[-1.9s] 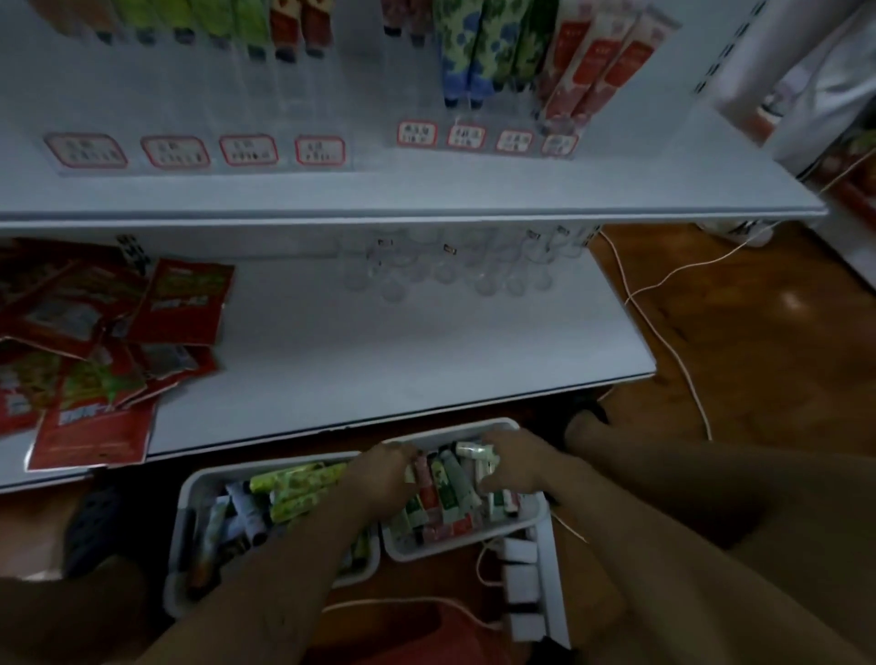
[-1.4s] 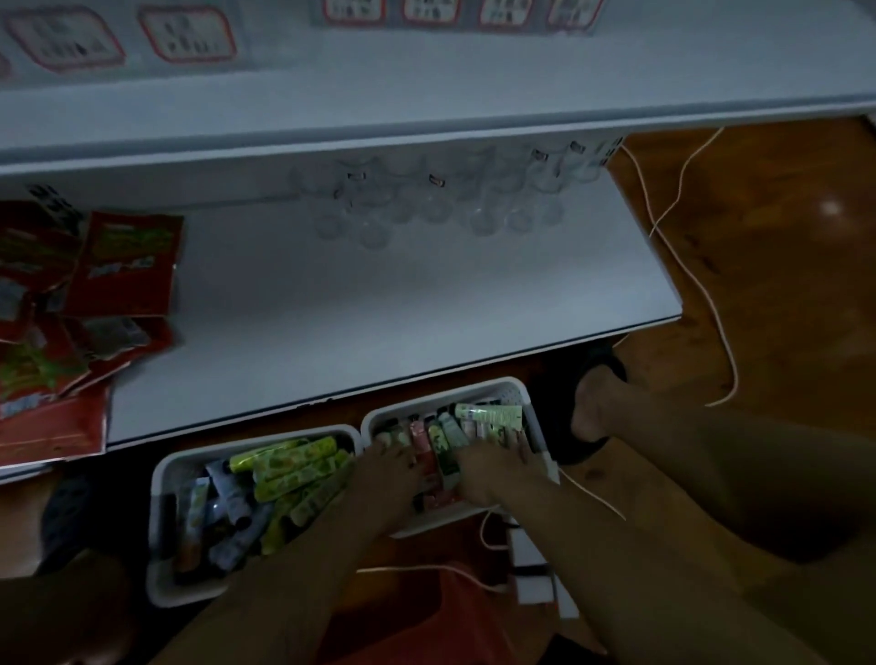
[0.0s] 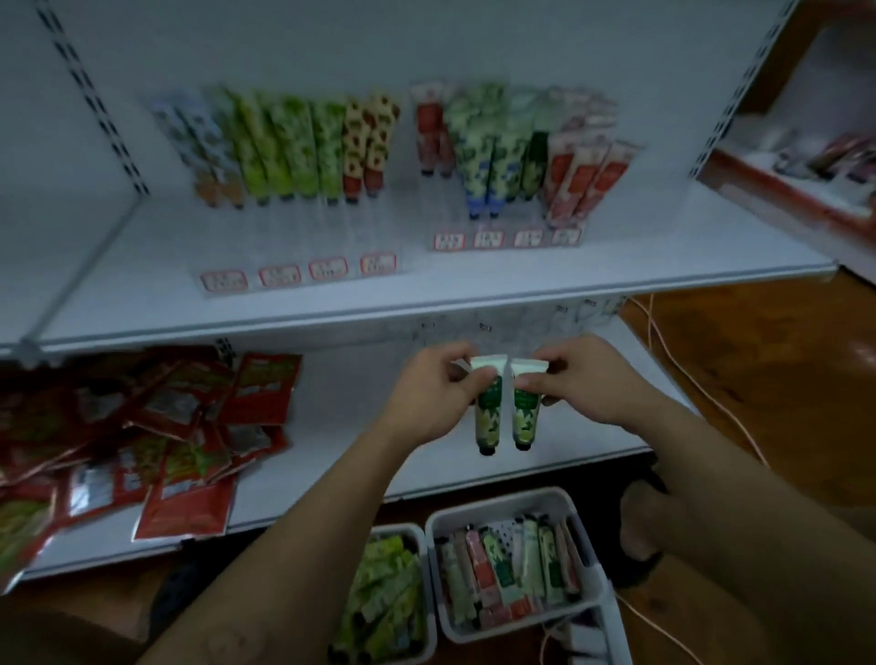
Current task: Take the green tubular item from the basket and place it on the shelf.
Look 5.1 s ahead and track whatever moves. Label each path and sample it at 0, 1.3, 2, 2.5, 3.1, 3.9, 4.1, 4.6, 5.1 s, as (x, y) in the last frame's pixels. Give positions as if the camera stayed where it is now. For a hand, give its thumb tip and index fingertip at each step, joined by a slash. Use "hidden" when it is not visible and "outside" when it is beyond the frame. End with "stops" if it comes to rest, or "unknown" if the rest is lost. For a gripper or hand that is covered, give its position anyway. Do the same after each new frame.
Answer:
dark green tube with mint end: (489, 403) (508, 160) (508, 167) (500, 172) (565, 112) (592, 72) (614, 60) (618, 76) (577, 92)
dark green tube with mint end: (526, 403) (530, 165) (527, 178) (517, 183) stops
left hand: (494, 365)/(486, 376) (520, 128)/(517, 116) (525, 132)/(521, 117) (521, 130)/(513, 121) (581, 48)/(583, 35) (549, 126)/(541, 117) (552, 128)/(553, 108) (591, 114)/(571, 123) (537, 125)/(533, 118)
right hand: (512, 378)/(524, 384) (532, 124)/(543, 113) (531, 138)/(541, 128) (531, 134)/(530, 124) (561, 77)/(564, 33) (617, 17)/(619, 7) (642, 1)/outside (646, 15)/(654, 6) (602, 29)/(606, 15)

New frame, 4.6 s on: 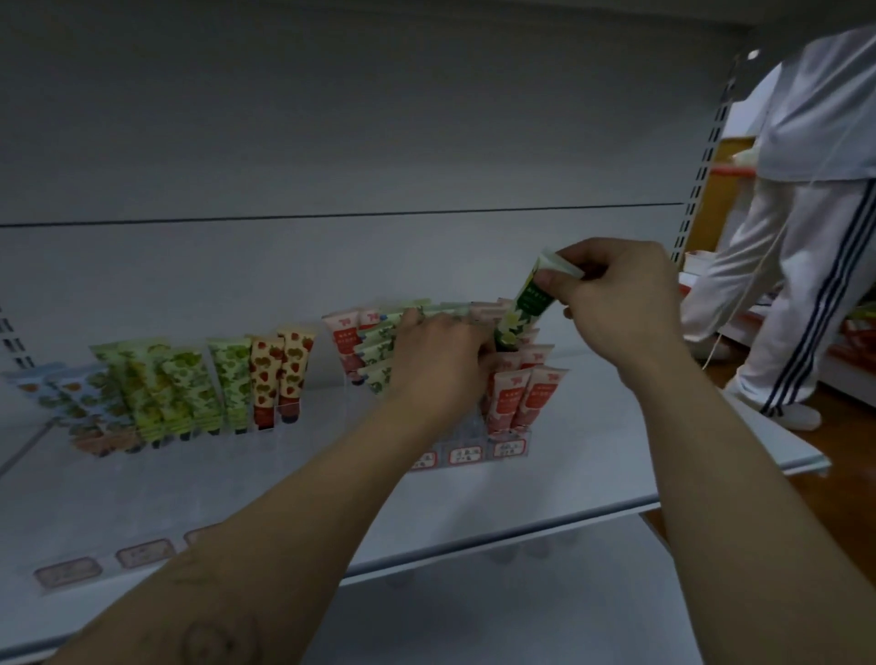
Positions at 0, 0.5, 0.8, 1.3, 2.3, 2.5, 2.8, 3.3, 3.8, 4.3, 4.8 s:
dark green tube with mint end: (530, 302) (492, 317) (477, 368) (476, 383) stops
left hand: (505, 343)/(490, 346) (450, 357)/(449, 345) (448, 355)/(440, 352) (445, 366)/(436, 349) (411, 463)/(407, 418) (423, 643)/(420, 598) outside outside outside outside outside
right hand: (536, 266)/(542, 258) (492, 284)/(496, 269) (464, 342)/(468, 321) (469, 349)/(467, 341) (464, 430)/(467, 406) (430, 586)/(434, 540) outside outside outside outside outside

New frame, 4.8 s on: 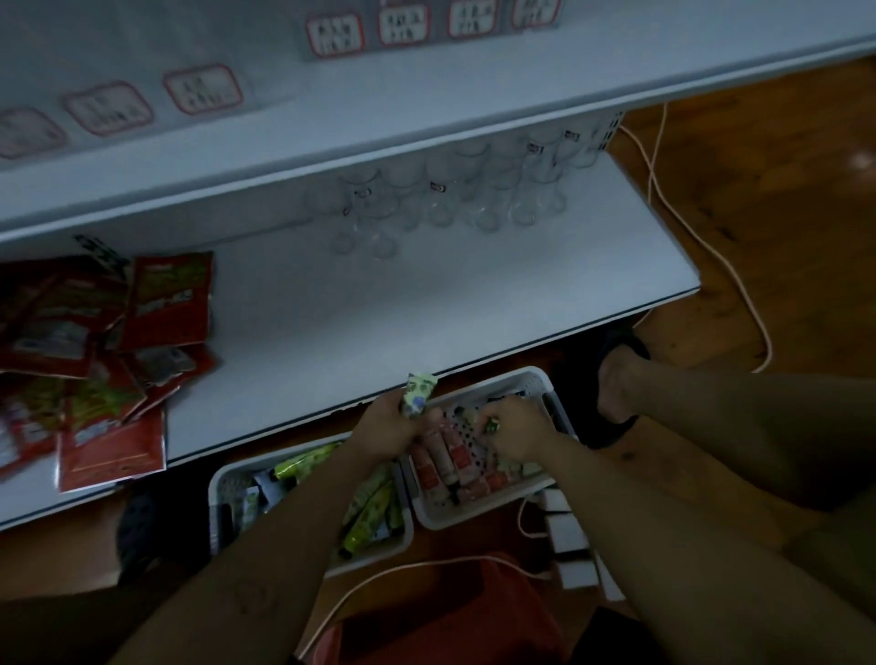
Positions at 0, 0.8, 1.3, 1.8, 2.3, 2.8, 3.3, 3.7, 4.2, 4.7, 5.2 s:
green patterned tube with blue end: (416, 400) (431, 400) (436, 446) (428, 445) (441, 392) (452, 70) outside outside outside outside outside
green patterned tube with blue end: (505, 424) (505, 424) (505, 424) (505, 424) (497, 387) (503, 87) outside outside outside outside outside
dark green tube with mint end: (493, 426) (507, 406) (482, 439) (472, 434) stops
left hand: (448, 407)/(431, 417) (446, 380)/(445, 391) (454, 433)/(455, 434) (441, 437)/(438, 419) (458, 378)/(419, 386) (494, 47)/(450, 4) outside outside outside outside outside
right hand: (489, 433)/(477, 439) (507, 407)/(509, 391) (492, 426)/(493, 433) (486, 470)/(491, 472) (507, 402)/(510, 374) (496, 22)/(508, 12) outside outside outside outside outside

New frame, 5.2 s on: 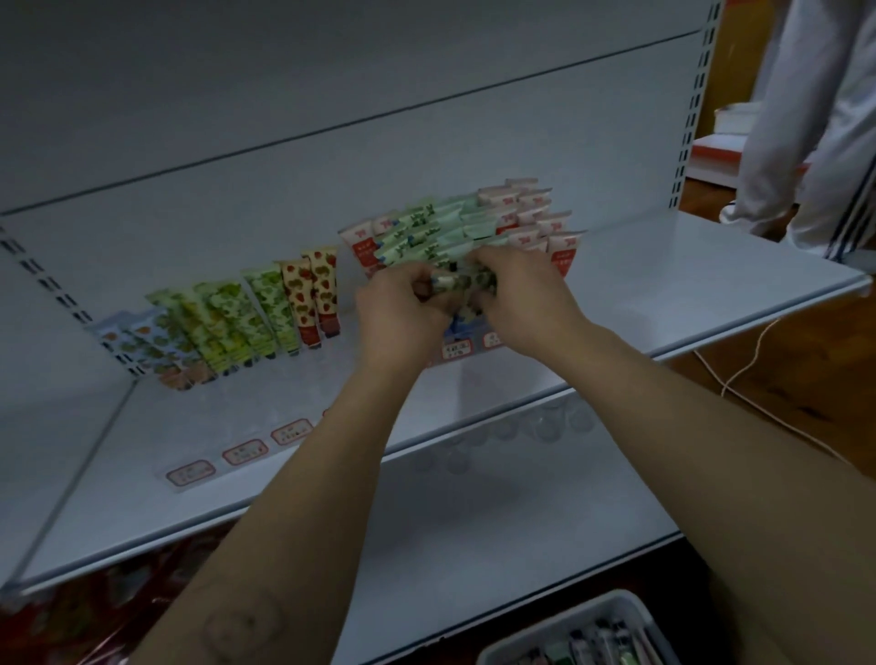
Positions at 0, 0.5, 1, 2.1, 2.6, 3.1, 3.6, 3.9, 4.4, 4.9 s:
green patterned tube with blue end: (449, 302) (430, 304) (431, 308) stops
green patterned tube with blue end: (475, 295) (458, 303) (456, 301) (470, 285) stops
dark green tube with mint end: outside outside outside outside outside outside outside outside (488, 525) (453, 375)
dark green tube with mint end: outside outside outside outside outside outside outside outside (539, 541) (509, 374)
left hand: (452, 292)/(438, 299) (435, 289)/(411, 298) (436, 288)/(422, 292) outside outside outside outside outside (484, 537)/(498, 550) (455, 384)/(457, 385)
right hand: (487, 290)/(469, 269) (480, 291)/(454, 269) (471, 304)/(439, 265) outside outside outside outside outside (522, 539)/(516, 527) (489, 368)/(485, 360)

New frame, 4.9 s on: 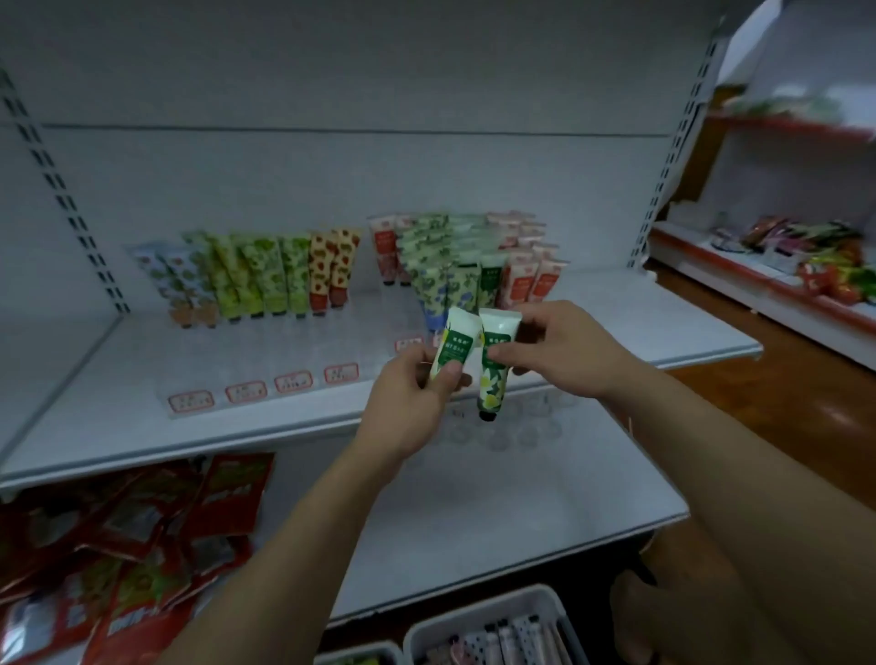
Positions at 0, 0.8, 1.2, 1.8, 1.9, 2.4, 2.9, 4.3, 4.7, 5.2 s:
dark green tube with mint end: (450, 354) (458, 294) (462, 301) (467, 283) (466, 279) (466, 281) (464, 276) (472, 301) stops
dark green tube with mint end: (495, 362) (482, 293) (484, 295) (487, 297) (487, 297) (488, 293) (494, 288) (492, 299) stops
left hand: (456, 357)/(455, 361) (479, 282)/(463, 248) (481, 292)/(470, 266) (480, 280)/(469, 259) (482, 275)/(473, 252) (486, 269)/(476, 256) (484, 264)/(467, 249) (480, 268)/(472, 259) (456, 298)/(455, 268) (457, 553)/(451, 523)
right hand: (487, 348)/(484, 342) (494, 275)/(486, 257) (491, 271)/(479, 253) (496, 264)/(484, 258) (485, 260)/(486, 249) (494, 283)/(489, 265) (497, 274)/(476, 245) (490, 281)/(492, 267) (512, 302)/(517, 255) (495, 577)/(488, 524)

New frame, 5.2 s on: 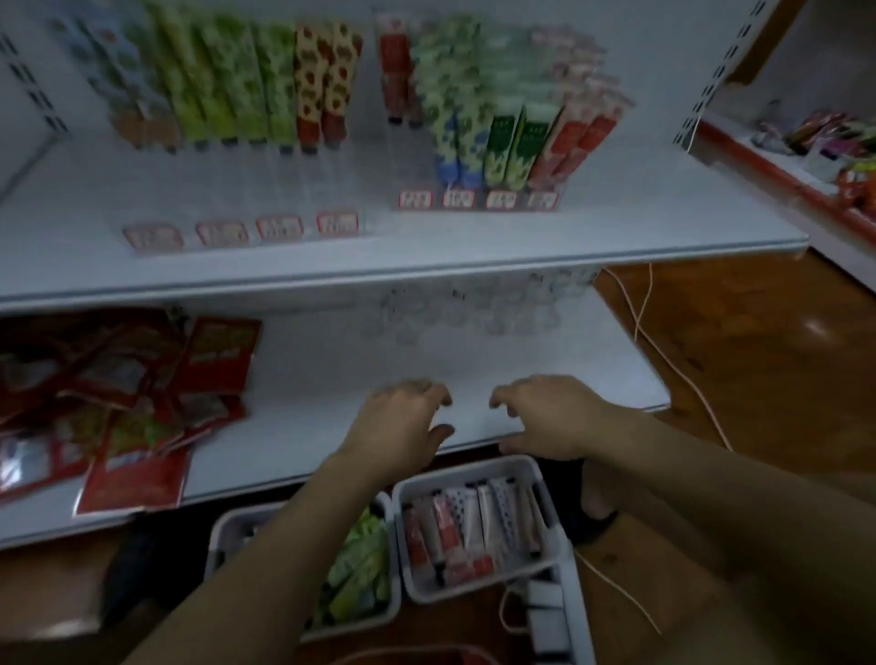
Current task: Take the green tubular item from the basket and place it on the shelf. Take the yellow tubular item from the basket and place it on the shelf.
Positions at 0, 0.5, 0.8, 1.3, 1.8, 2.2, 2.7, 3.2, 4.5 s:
pink tube with black cap: (415, 539) hidden hidden hidden (439, 507) (446, 439) (432, 206) outside (388, 28)
pink tube with black cap: (465, 569) (465, 569) (465, 569) (465, 569) (484, 540) (472, 440) (462, 211) (465, 34) outside
left hand: (455, 420)/(451, 393) (425, 542)/(421, 539) (425, 559)/(423, 551) (425, 561)/(420, 546) (445, 533)/(439, 531) (457, 438)/(440, 425) (448, 194)/(428, 203) outside (380, 50)/(391, 16)
right hand: (493, 444)/(488, 397) (503, 546)/(507, 540) (491, 561)/(486, 565) (489, 563)/(487, 559) (477, 543)/(495, 553) (478, 434)/(484, 438) (440, 235)/(462, 226) (460, 12)/(472, 13) outside

